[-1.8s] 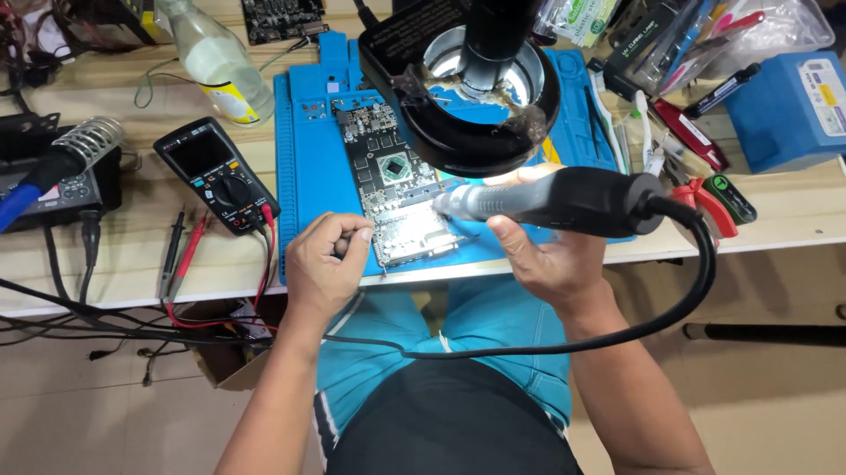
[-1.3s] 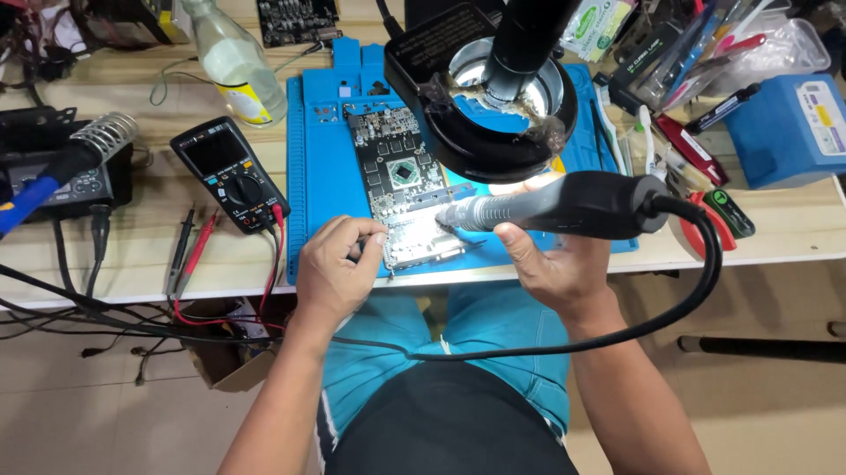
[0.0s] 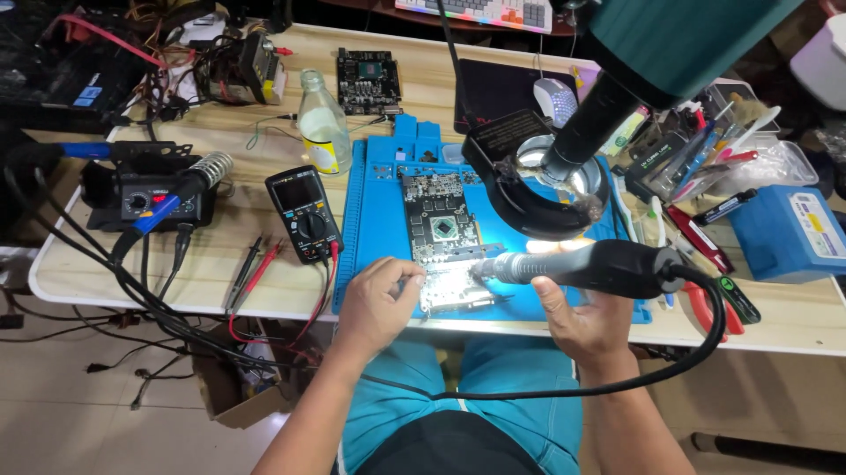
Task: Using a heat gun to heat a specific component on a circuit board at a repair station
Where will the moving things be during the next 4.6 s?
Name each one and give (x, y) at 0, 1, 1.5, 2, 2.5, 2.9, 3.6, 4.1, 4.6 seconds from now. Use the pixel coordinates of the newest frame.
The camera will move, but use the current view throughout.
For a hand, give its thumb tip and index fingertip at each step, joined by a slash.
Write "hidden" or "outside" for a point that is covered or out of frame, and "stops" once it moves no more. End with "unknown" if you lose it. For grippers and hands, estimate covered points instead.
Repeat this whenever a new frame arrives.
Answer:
black and grey heat gun: (582, 267) (591, 265) (591, 264) (594, 263) (596, 266) (603, 263) (595, 263) stops
left hand: (420, 281)/(423, 277) (424, 282)/(426, 278) (424, 282)/(425, 277) (423, 282)/(424, 278) (425, 282)/(426, 277) (416, 278)/(421, 273) (397, 266)/(402, 265) stops

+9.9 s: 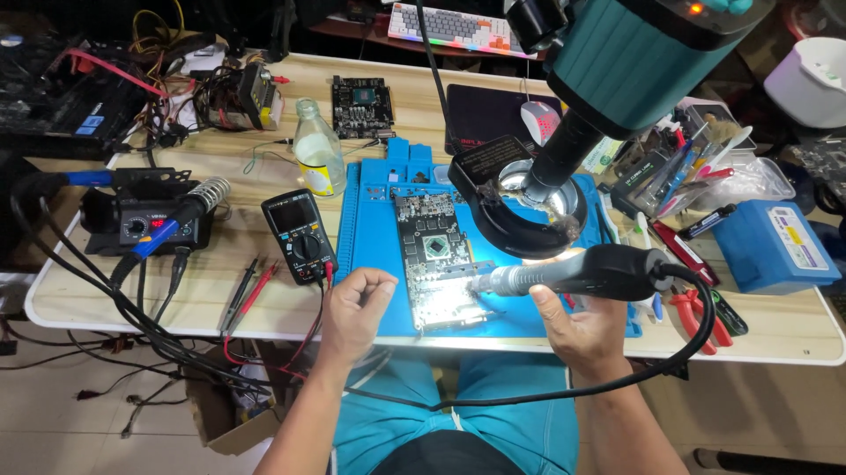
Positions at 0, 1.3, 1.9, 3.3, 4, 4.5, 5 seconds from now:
right hand: (538, 284)/(546, 274) (535, 290)/(547, 280) (533, 282)/(545, 269) (529, 293)/(542, 274) (533, 292)/(547, 272) (531, 290)/(542, 272) (522, 290)/(535, 271)

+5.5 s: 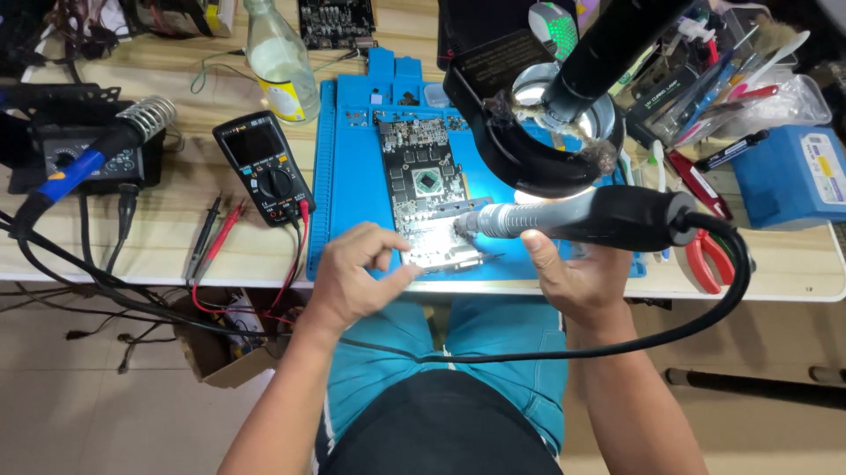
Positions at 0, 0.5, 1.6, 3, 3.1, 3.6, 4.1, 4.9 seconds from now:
left hand: (413, 265)/(406, 250) (429, 280)/(411, 268) (427, 276)/(409, 273) (422, 275)/(408, 272) (419, 272)/(407, 272) (390, 239)/(387, 257) (377, 226)/(376, 250) (378, 227)/(375, 249)

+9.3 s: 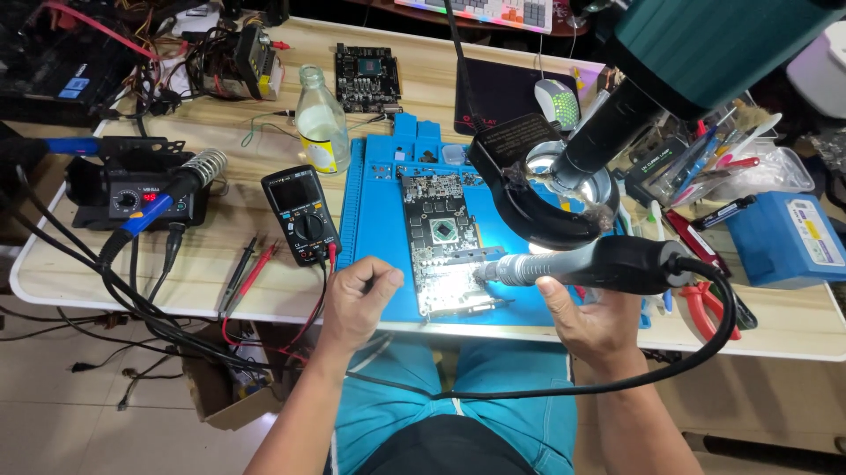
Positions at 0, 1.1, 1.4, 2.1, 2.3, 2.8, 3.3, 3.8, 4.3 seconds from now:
right hand: (545, 276)/(556, 258) (543, 276)/(554, 262) (548, 277)/(558, 263) (551, 274)/(560, 265) (550, 273)/(560, 264) (549, 274)/(561, 262) (555, 273)/(566, 267) stops

